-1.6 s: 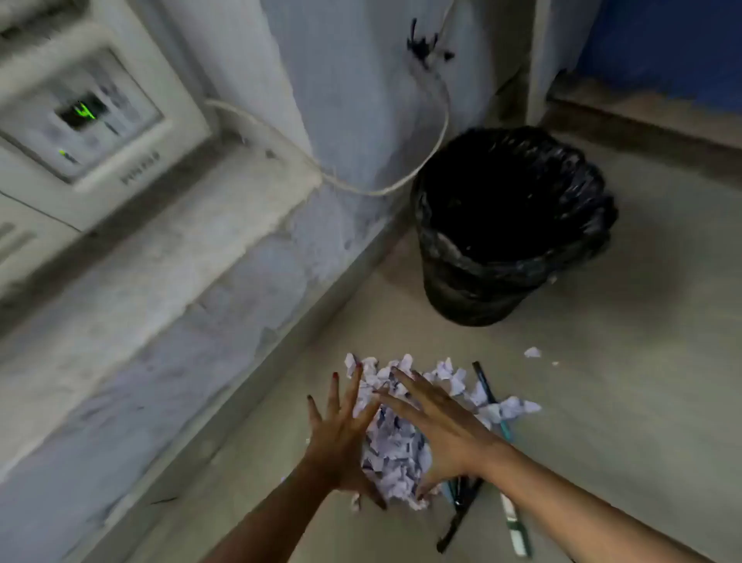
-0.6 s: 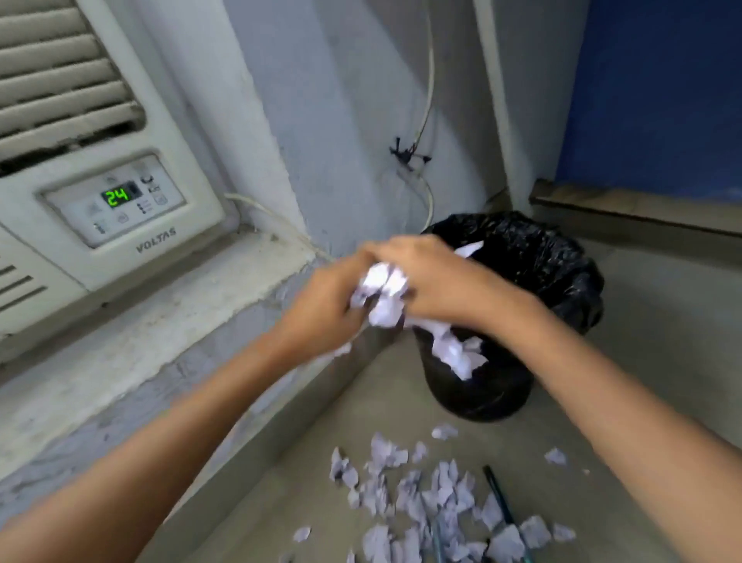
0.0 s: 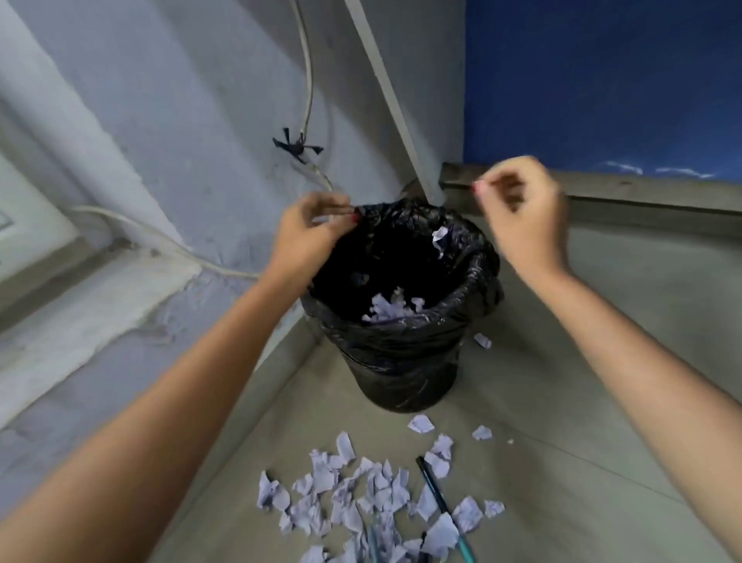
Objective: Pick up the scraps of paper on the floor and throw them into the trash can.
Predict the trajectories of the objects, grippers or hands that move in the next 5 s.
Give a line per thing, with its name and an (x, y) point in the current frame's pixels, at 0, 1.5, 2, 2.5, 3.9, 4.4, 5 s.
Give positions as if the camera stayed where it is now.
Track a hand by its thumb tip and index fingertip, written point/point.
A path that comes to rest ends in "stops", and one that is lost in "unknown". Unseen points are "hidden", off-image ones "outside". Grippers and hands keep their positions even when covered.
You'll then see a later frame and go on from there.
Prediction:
white paper scraps: (371, 499) (371, 499) (371, 499) (371, 499) (356, 509) (356, 506) (359, 515)
light blue pen: (373, 543) outside outside outside outside stops
dark pen with turquoise end: (443, 506) (443, 506) (443, 506) (443, 506) (602, 510) (610, 529) (610, 529)
left hand: (352, 217)/(348, 202) outside outside outside outside/(517, 544) (484, 517)/(473, 471) (473, 555)/(464, 496)
right hand: (476, 188)/(483, 182) outside outside outside outside (528, 493)/(522, 464) (480, 485)/(474, 459)

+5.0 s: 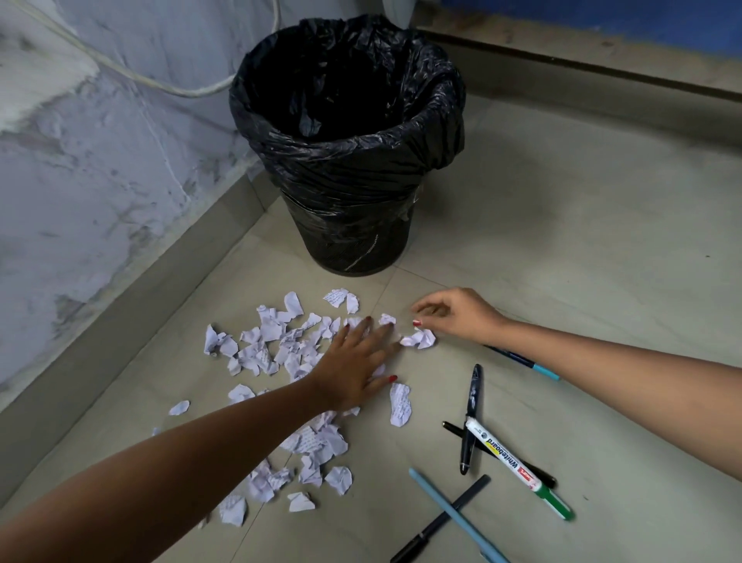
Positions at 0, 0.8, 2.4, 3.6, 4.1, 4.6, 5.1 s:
white paper scraps: (304, 366) (290, 406) (261, 254) (262, 429) (259, 381) (238, 482) (247, 429)
left hand: (401, 374)/(399, 337) (283, 318)/(279, 291) (222, 259)/(230, 258) (253, 503)/(258, 394) (236, 429)/(237, 383) (222, 531)/(207, 438) (224, 435)/(225, 417)
right hand: (414, 325)/(411, 307) (276, 339)/(273, 316) (263, 268)/(210, 205) (380, 438)/(325, 367) (268, 356)/(267, 320) (264, 549)/(217, 496) (220, 440)/(222, 399)

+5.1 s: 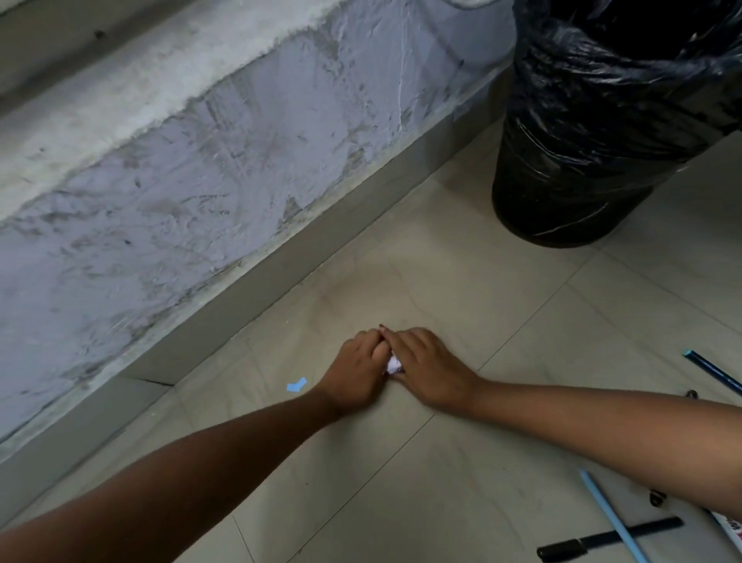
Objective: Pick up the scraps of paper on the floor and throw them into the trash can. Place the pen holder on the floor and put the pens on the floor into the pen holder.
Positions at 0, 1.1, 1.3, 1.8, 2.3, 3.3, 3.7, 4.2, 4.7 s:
white paper scraps: (393, 364) (618, 85) (618, 85) (618, 85) (618, 85) (618, 85) (618, 85) hidden hidden
black mesh pen holder: hidden hidden hidden hidden hidden hidden (516, 331) (535, 346) (535, 346)
light blue pen: (612, 517) (612, 517) (612, 517) (612, 517) (612, 517) (612, 517) (612, 517) outside (693, 468)
white marker with green cap: (729, 526) (729, 526) (729, 526) (729, 526) (729, 526) (729, 526) (729, 526) (729, 526) outside
left hand: (386, 363)/(385, 347) outside (574, 269)/(581, 178) (458, 427)/(450, 321) unknown
right hand: (384, 366)/(387, 330) outside (617, 250)/(615, 231) (550, 422)/(512, 309) outside unknown

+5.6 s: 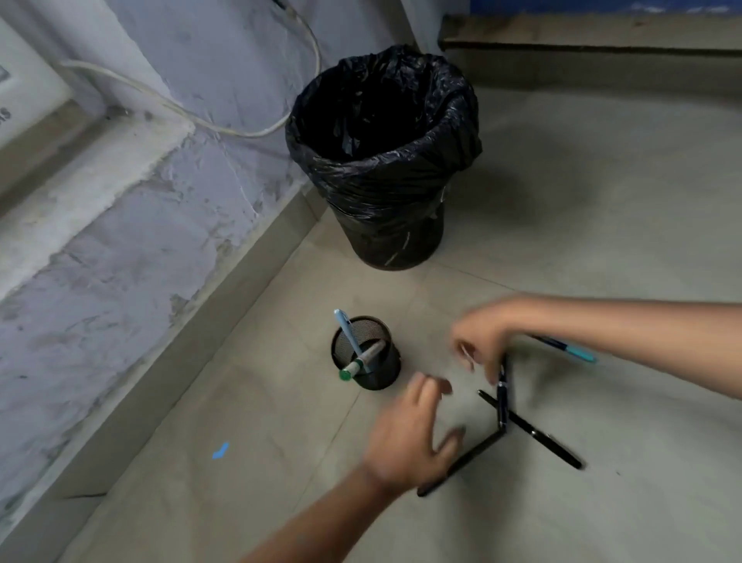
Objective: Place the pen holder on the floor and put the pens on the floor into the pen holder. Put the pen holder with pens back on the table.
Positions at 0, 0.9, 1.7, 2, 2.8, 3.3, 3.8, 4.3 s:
black mesh pen holder: (366, 353) (366, 353) (366, 353) (366, 353) (371, 355) (345, 313) hidden hidden
light blue pen: (349, 334) (349, 334) (349, 334) (349, 334) (350, 320) (318, 250) hidden hidden
white marker with green cap: (362, 360) (362, 360) (362, 360) (362, 360) (357, 361) (284, 301) hidden hidden
dark pen with turquoise end: (562, 346) (562, 346) (481, 316) (388, 293) (371, 341) (369, 302) hidden hidden
thick glossy black pen: (502, 392) (369, 327) (384, 335) (384, 335) (389, 335) (374, 301) hidden hidden
slim black capped pen: (461, 462) (322, 323) (367, 327) (369, 325) (373, 318) (333, 253) hidden hidden
black pen with metallic tip: (531, 430) (531, 430) (524, 405) (333, 309) (353, 340) (351, 292) hidden hidden
left hand: (457, 435)/(445, 399) (333, 331)/(333, 316) (513, 414)/(510, 422) (329, 309)/(337, 314) (348, 396)/(331, 372) (349, 389)/(331, 377) unknown
right hand: (500, 391)/(478, 375) (363, 303)/(356, 283) (496, 316)/(494, 313) (390, 294)/(383, 289) (380, 388)/(360, 325) (319, 349)/(323, 276) unknown

